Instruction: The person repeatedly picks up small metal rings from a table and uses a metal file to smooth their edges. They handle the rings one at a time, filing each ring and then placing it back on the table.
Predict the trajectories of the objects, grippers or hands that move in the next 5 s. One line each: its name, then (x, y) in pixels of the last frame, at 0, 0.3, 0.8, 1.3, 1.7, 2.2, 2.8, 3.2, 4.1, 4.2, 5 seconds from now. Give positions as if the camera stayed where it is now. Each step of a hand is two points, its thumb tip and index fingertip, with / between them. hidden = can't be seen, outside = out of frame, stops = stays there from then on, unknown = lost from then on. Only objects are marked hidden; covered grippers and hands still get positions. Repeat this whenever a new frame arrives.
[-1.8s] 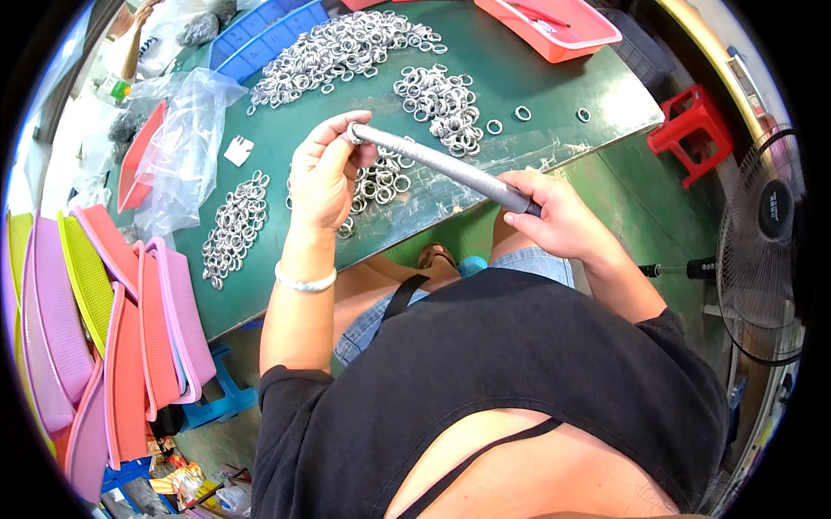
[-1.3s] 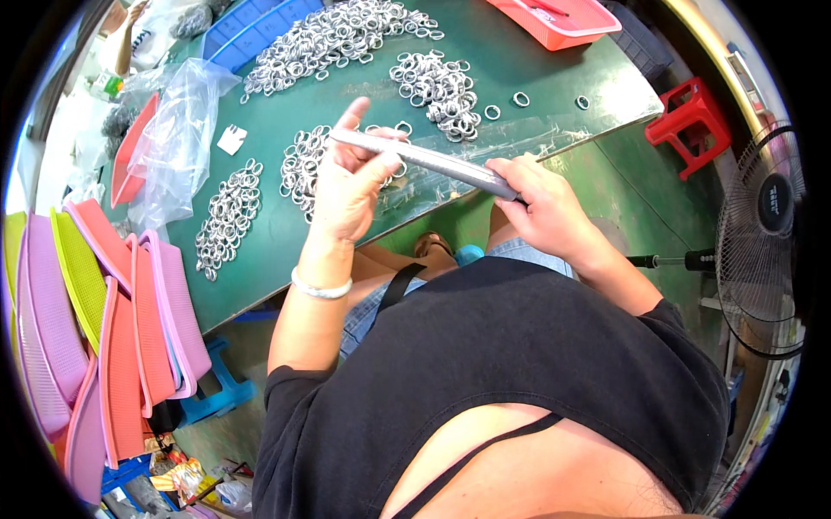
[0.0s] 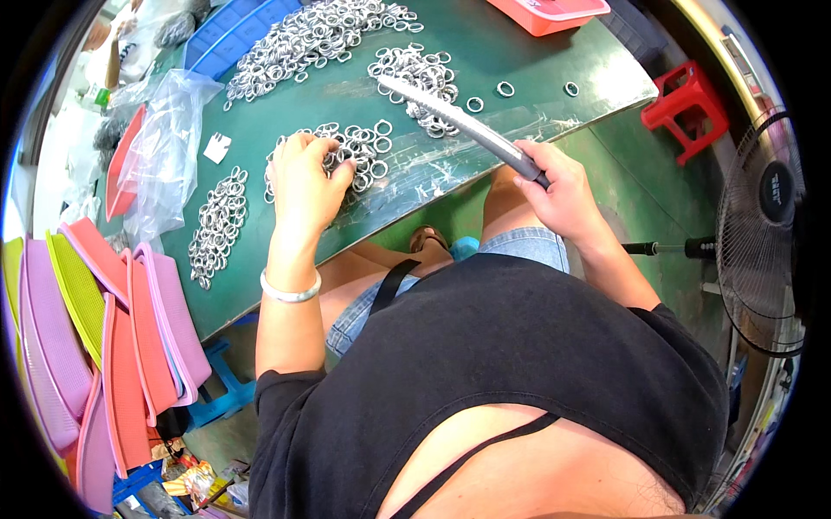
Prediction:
tapered metal rod with black handle: (467, 123) (475, 114) (477, 122) (454, 141) (440, 144) (433, 148) (435, 140) (476, 114) (470, 131) (470, 131) (461, 136)
small silver ring: hidden hidden (394, 105) (418, 124) (410, 133) (411, 141) (353, 116) hidden hidden hidden hidden
small silver ring: hidden hidden hidden hidden hidden hidden hidden hidden (380, 88) (382, 89) (370, 105)
left hand: (345, 158)/(331, 140) (400, 127)/(392, 100) (395, 108)/(394, 102) (422, 136)/(403, 75) (412, 149)/(410, 120) (419, 158)/(415, 132) (365, 124)/(361, 105) (365, 139)/(359, 120) (372, 93)/(377, 88) (371, 95)/(376, 88) (361, 97)/(378, 90)
right hand: (521, 181)/(517, 148) (523, 173)/(522, 140) (525, 177)/(523, 145) (517, 188)/(506, 154) (515, 183)/(502, 150) (513, 181)/(497, 149) (508, 185)/(495, 148) (532, 170)/(527, 136) (526, 181)/(518, 149) (526, 181)/(519, 151) (522, 185)/(513, 153)

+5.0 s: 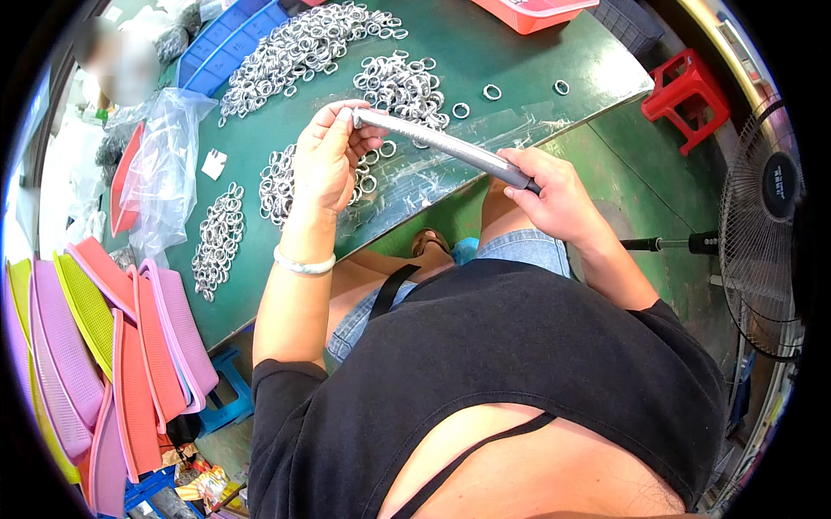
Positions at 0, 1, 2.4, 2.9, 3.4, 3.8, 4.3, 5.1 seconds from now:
tapered metal rod with black handle: (449, 144) (425, 153) (468, 146) (447, 151) (436, 142) (429, 143) (434, 146) (418, 147)
small silver ring: (356, 118) (401, 147) hidden hidden hidden hidden hidden hidden
small silver ring: hidden hidden (380, 128) (390, 134) (403, 134) (398, 136) (365, 131) (390, 142)
left hand: (345, 111)/(363, 103) (404, 161)/(400, 131) (382, 136)/(374, 134) (388, 123)/(389, 113) (403, 149)/(405, 120) (398, 153)/(396, 123) (369, 140)/(368, 122) (385, 151)/(386, 123)
right hand: (513, 191)/(502, 158) (501, 186)/(487, 153) (534, 183)/(523, 151) (517, 187)/(503, 154) (514, 181)/(499, 147) (512, 181)/(499, 147) (508, 189)/(493, 154) (505, 179)/(487, 146)

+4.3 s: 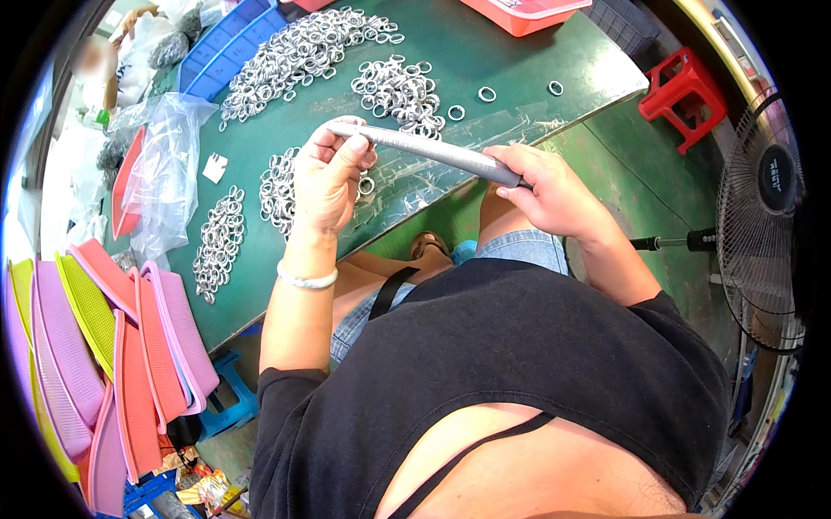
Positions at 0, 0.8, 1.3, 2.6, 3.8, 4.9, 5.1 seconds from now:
tapered metal rod with black handle: (430, 148) (415, 149) (406, 152) (463, 123) (443, 134) (432, 141) (456, 122)
small silver ring: (362, 134) (387, 145) (379, 148) hidden hidden hidden hidden
small silver ring: hidden hidden hidden (364, 109) (363, 108) (312, 121) hidden
left hand: (366, 143)/(365, 125) (382, 153)/(383, 126) (369, 156)/(373, 138) (362, 112)/(364, 110) (358, 111)/(369, 103) (321, 130)/(322, 120) (330, 159)/(321, 143)
right hand: (504, 189)/(488, 154) (501, 179)/(482, 147) (493, 184)/(473, 151) (519, 174)/(511, 140) (507, 179)/(493, 148) (503, 182)/(488, 147) (514, 172)/(505, 138)

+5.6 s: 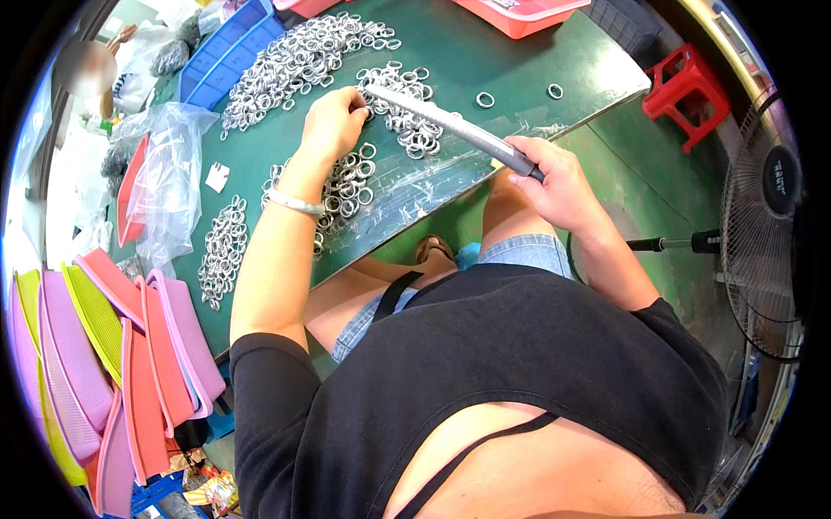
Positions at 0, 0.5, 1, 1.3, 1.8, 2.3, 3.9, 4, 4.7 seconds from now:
tapered metal rod with black handle: (458, 126) (449, 132) (420, 149) (412, 154) (393, 168) (385, 172) (473, 122) (474, 124) (465, 135)
small silver ring: (366, 106) (358, 101) (393, 143) (387, 149) (367, 165) (359, 172) hidden hidden hidden
left hand: (364, 112)/(360, 106) (355, 100)/(368, 90) (390, 151)/(393, 130) (385, 160)/(385, 136) (365, 176)/(364, 153) (361, 178)/(355, 168) (404, 143)/(404, 134) (403, 142)/(403, 132) (366, 113)/(367, 99)
right hand: (516, 176)/(508, 142) (511, 180)/(502, 148) (498, 185)/(485, 153) (495, 185)/(481, 156) (484, 196)/(464, 164) (477, 194)/(455, 164) (523, 182)/(517, 148) stops

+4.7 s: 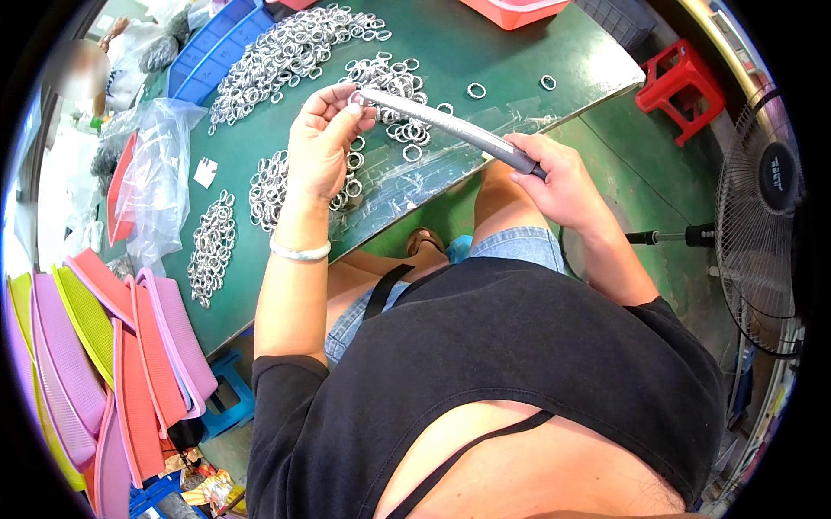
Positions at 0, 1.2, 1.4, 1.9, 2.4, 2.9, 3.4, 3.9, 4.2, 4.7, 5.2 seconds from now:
tapered metal rod with black handle: (456, 126) (415, 143) (411, 144) (458, 120) (469, 126) (441, 148) (420, 146) (413, 152) (411, 152) (466, 119) (474, 126)
small silver ring: (357, 100) (396, 138) (387, 140) hidden hidden hidden hidden hidden hidden hidden hidden
small silver ring: (412, 153) (412, 153) (412, 153) (412, 153) (413, 153) (397, 137) (399, 144) (390, 150) (387, 148) hidden hidden
left hand: (354, 105)/(355, 90) (392, 153)/(393, 130) (379, 149)/(379, 128) (312, 165)/(302, 146) (417, 159)/(398, 151) (390, 134)/(394, 129) (395, 153)/(397, 142) (393, 157)/(389, 150) (376, 153)/(371, 146) (357, 147)/(342, 137) (416, 129)/(403, 124)
right hand: (518, 175)/(508, 142) (497, 178)/(483, 146) (493, 182)/(479, 150) (517, 171)/(510, 138) (527, 175)/(519, 143) (516, 184)/(502, 151) (500, 181)/(486, 149) (499, 183)/(482, 150) (496, 183)/(479, 152) (524, 168)/(519, 136) (527, 170)/(524, 139)

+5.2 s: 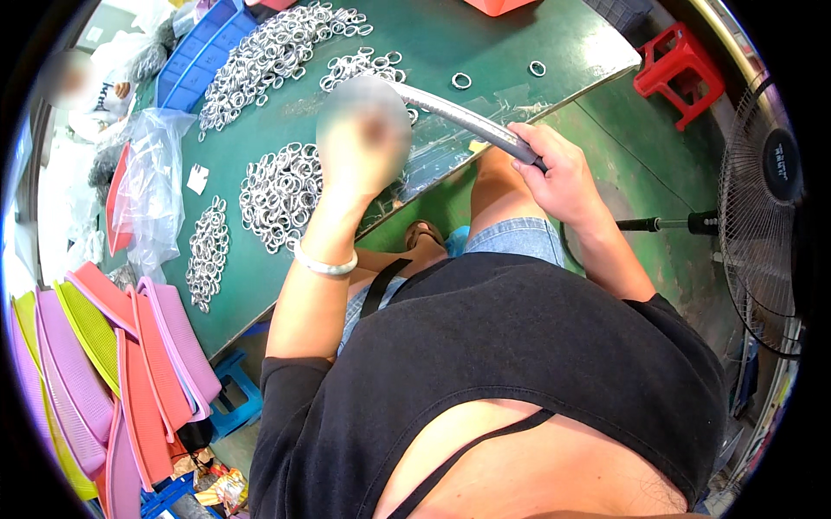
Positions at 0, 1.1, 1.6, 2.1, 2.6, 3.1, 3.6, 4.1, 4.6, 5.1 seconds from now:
tapered metal rod with black handle: (461, 117) (413, 136) (404, 146) (398, 150) (448, 112) (450, 118) (439, 129) (433, 145) (418, 144) (412, 148)
small silver ring: hidden (390, 133) (381, 144) (342, 145) hidden hidden hidden hidden hidden hidden
small silver ring: hidden hidden hidden hidden hidden (367, 121) (342, 107) (362, 131) (399, 140) (390, 145)
left hand: (402, 124)/(388, 119) (406, 149)/(395, 117) (393, 159)/(383, 129) (348, 151)/(345, 134) (350, 142)/(346, 127) (366, 126)/(360, 121) (341, 116)/(332, 95) (357, 129)/(351, 102) (392, 146)/(366, 109) (378, 147)/(356, 116)
right hand: (519, 160)/(513, 128) (499, 170)/(483, 136) (494, 170)/(475, 139) (489, 177)/(470, 144) (515, 159)/(507, 126) (518, 162)/(509, 129) (513, 170)/(499, 138) (506, 178)/(490, 144) (497, 177)/(483, 146) (493, 180)/(477, 145)

